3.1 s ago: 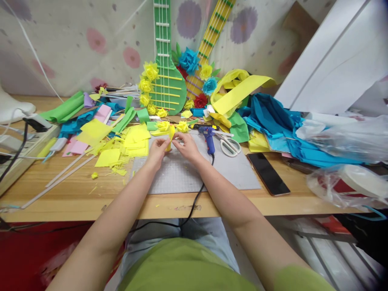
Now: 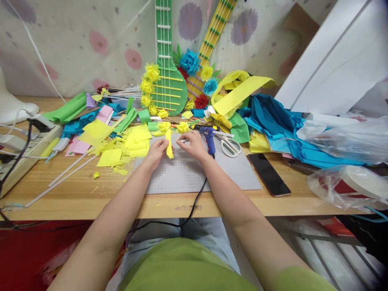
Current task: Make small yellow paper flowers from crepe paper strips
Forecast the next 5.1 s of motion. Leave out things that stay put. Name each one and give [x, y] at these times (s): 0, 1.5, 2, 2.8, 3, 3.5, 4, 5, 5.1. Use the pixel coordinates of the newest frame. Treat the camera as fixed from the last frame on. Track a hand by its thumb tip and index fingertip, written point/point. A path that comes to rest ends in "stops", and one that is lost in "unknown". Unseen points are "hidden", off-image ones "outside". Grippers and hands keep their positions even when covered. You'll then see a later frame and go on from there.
folded yellow crepe paper strip: [169, 145] [171, 146] [169, 146] [169, 144] [170, 144] [167, 145] [165, 144] [158, 143] [158, 143]
white-handled scissors: [228, 145] [228, 145] [228, 145] [228, 145] [228, 145] [228, 145] [228, 145] [236, 123] [241, 111]
small white coil of thread: [184, 143] [180, 144] [179, 145] [183, 144] [182, 144] [182, 145] [175, 147] [170, 139] [170, 139]
left hand: [171, 140]/[169, 144] [172, 141]/[168, 142] [170, 141]/[172, 141] [169, 138]/[170, 141] [169, 136]/[171, 141] [171, 141]/[169, 143] [168, 142]/[166, 141] [159, 140]/[160, 140] [158, 140]/[160, 139]
right hand: [178, 142]/[178, 142] [173, 144]/[173, 146] [172, 143]/[172, 144] [176, 140]/[176, 140] [176, 140]/[175, 141] [175, 142]/[173, 142] [179, 153]/[177, 145] [235, 129]/[235, 130] [237, 119]/[237, 121]

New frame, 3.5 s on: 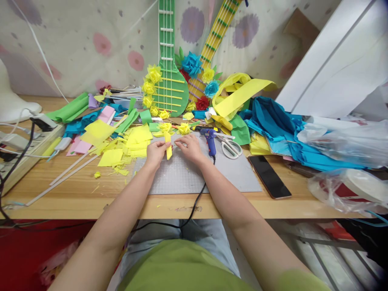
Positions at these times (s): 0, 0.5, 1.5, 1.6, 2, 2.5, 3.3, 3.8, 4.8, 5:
folded yellow crepe paper strip: [168, 145] [166, 144] [159, 143] [159, 143] [158, 143] [156, 143] [164, 144] stops
white-handled scissors: [229, 146] [229, 146] [237, 124] [242, 113] [181, 118] [180, 146] [182, 130] [184, 135] [189, 150] [189, 151]
small white coil of thread: [182, 146] [176, 148] [171, 140] [171, 140] [171, 140] [171, 140] [171, 140] hidden hidden hidden
left hand: [172, 142]/[170, 144] [169, 142]/[167, 142] [160, 141]/[161, 141] [159, 141]/[161, 140] [156, 140]/[157, 136] [154, 138]/[155, 134] [163, 141]/[164, 139] [161, 141]/[161, 137] stops
right hand: [176, 143]/[174, 143] [180, 154]/[178, 146] [236, 130]/[236, 132] [238, 121]/[238, 123] [175, 122]/[181, 127] [173, 151]/[178, 148] [174, 134]/[180, 127] unknown

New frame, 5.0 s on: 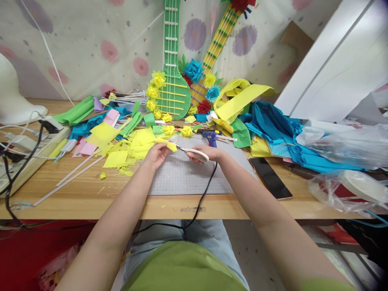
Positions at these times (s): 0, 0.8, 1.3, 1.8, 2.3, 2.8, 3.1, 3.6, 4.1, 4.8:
right hand: [186, 155]/[193, 160] [184, 146]/[182, 136] [170, 145]/[172, 142] [169, 142]/[173, 141] [182, 125]/[186, 120] [175, 133]/[174, 127] [175, 143]/[176, 137] [174, 144]/[175, 136] [172, 141]/[181, 138] [176, 145]/[181, 140]

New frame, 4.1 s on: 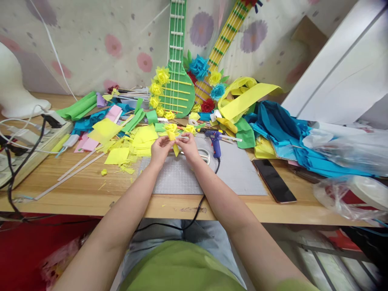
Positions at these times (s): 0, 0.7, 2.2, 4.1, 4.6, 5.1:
white-handled scissors: [202, 156] [202, 156] [251, 124] [226, 141] [230, 145] [230, 145]
blue hot glue gun: [215, 141] [215, 141] [215, 141] [98, 134] [116, 120] [154, 126]
left hand: [175, 141]/[171, 138] [174, 143]/[169, 139] [174, 146]/[173, 138] [103, 143]/[101, 139] [119, 134]/[117, 131] [147, 130]/[149, 128]
right hand: [174, 140]/[183, 136] [178, 143]/[183, 139] [250, 131]/[258, 126] [229, 148]/[229, 145] [177, 141]/[176, 137] [148, 140]/[154, 136]

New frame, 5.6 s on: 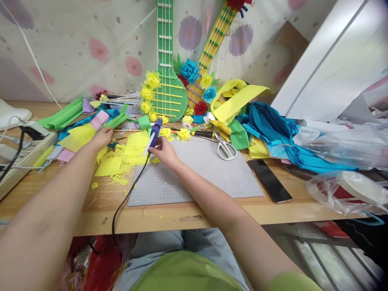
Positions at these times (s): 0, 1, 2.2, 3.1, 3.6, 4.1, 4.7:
folded yellow crepe paper strip: [157, 159] [157, 159] [157, 159] [157, 159] [169, 151] [185, 150] [185, 155]
blue hot glue gun: [155, 133] [106, 141] [107, 142] [112, 142] stops
left hand: [116, 132]/[115, 132] [112, 149]/[105, 149] [99, 142]/[85, 138] [131, 138]/[128, 129] [168, 155]/[166, 151] [181, 154]/[183, 144] [184, 159]/[184, 146]
right hand: [148, 149]/[153, 143] [130, 159]/[131, 151] [149, 157]/[147, 153] [193, 153]/[189, 151] [196, 152]/[193, 150] [191, 152]/[187, 146] [189, 153]/[185, 152]

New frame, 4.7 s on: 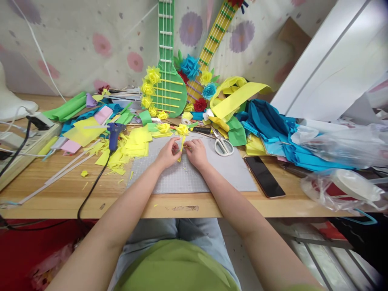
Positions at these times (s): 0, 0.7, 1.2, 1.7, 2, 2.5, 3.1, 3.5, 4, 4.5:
left hand: [181, 153]/[182, 140] [180, 151]/[181, 139] [175, 149]/[177, 146] [176, 150]/[179, 148] [183, 153]/[181, 147] [182, 154]/[182, 146] [185, 162]/[183, 145] [184, 164]/[183, 145] [178, 154]/[181, 146] [173, 146]/[174, 146]
right hand: [186, 148]/[183, 147] [184, 149]/[179, 149] [184, 149]/[180, 149] [182, 150]/[180, 149] [184, 148]/[182, 147] [186, 147]/[183, 147] [186, 147]/[184, 146] [186, 147]/[184, 147] [184, 149]/[182, 148] [254, 156]/[247, 148]

